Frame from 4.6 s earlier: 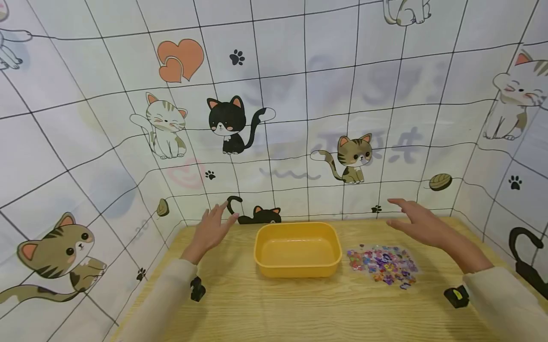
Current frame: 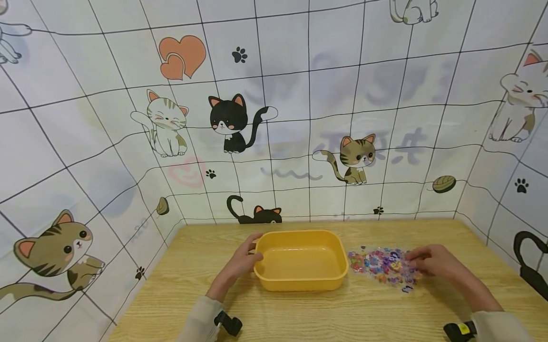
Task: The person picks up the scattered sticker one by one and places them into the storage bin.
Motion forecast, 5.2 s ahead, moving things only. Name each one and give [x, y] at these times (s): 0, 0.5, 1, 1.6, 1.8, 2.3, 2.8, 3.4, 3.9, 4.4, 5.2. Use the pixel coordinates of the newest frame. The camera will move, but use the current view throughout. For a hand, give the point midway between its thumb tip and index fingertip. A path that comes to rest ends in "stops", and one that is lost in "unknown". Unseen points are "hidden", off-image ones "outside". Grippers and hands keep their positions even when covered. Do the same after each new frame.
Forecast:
clear sheet of shiny purple stickers: [391, 260] [389, 252] [383, 246] [370, 240] [361, 238] [348, 239] [337, 242] [323, 243] [308, 247] [304, 256] [297, 262]
right hand: [413, 261] [412, 250] [405, 245] [391, 238] [382, 237] [369, 236] [357, 237] [337, 235] [321, 237] [310, 240] [310, 248]

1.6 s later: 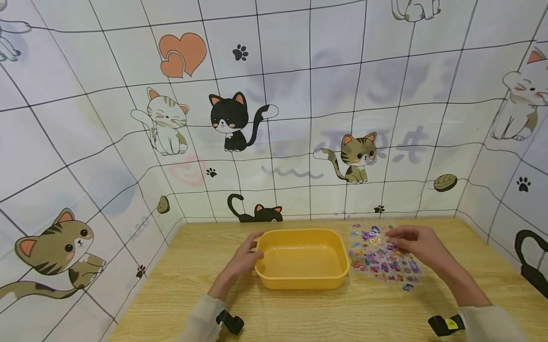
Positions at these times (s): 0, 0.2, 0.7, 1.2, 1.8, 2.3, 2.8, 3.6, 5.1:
clear sheet of shiny purple stickers: [371, 238] [362, 236] [349, 238] [338, 241] [323, 242] [308, 246] [305, 255] [297, 261] [300, 266]
right hand: [392, 237] [383, 235] [370, 234] [358, 236] [338, 234] [322, 236] [311, 238] [311, 246] [316, 258]

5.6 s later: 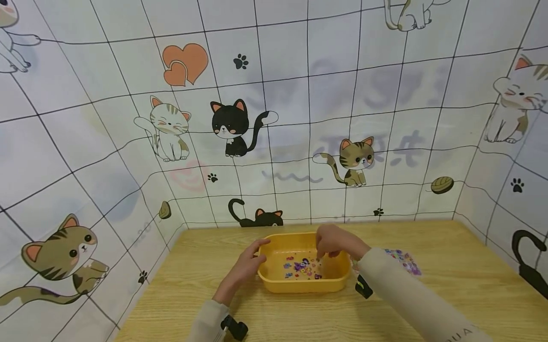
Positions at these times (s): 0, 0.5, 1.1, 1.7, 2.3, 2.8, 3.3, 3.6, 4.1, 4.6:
clear sheet of pink and blue stickers: [399, 259] [399, 259] [399, 259] [399, 259] [399, 259] [399, 259] [386, 259] [386, 259] [385, 262] [382, 261]
right hand: [323, 255] [339, 236] [383, 248] [402, 254] [408, 262] [409, 265] [412, 267] [412, 263] [409, 268] [407, 263]

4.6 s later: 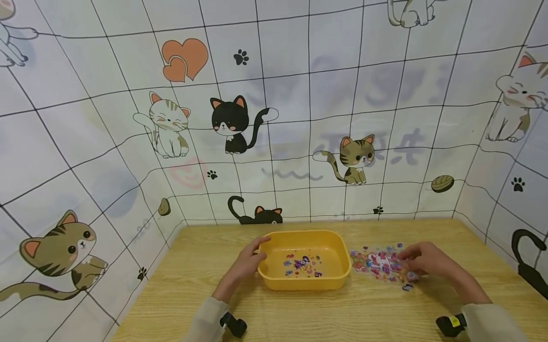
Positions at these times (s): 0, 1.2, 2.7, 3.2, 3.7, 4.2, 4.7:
clear sheet of pink and blue stickers: [384, 260] [384, 250] [380, 240] [377, 238] [369, 236] [358, 235] [343, 237]
right hand: [406, 261] [404, 248] [401, 239] [399, 238] [390, 237] [376, 235] [358, 234]

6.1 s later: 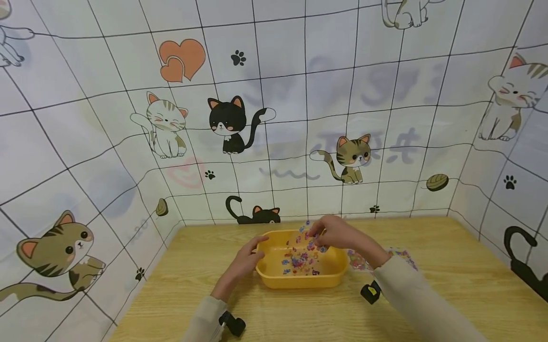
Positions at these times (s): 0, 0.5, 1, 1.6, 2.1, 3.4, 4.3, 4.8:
clear sheet of pink and blue stickers: [306, 249] [297, 252] [296, 255] [301, 257] [302, 259] stops
right hand: [315, 240] [303, 243] [307, 242] [313, 245] [318, 252] [318, 249] [328, 241] [344, 239]

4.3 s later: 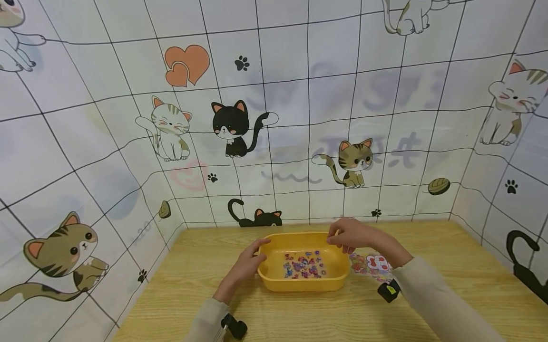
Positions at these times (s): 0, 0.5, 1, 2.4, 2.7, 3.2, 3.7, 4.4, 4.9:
right hand: [330, 243] [346, 242] [362, 245] [407, 260] stops

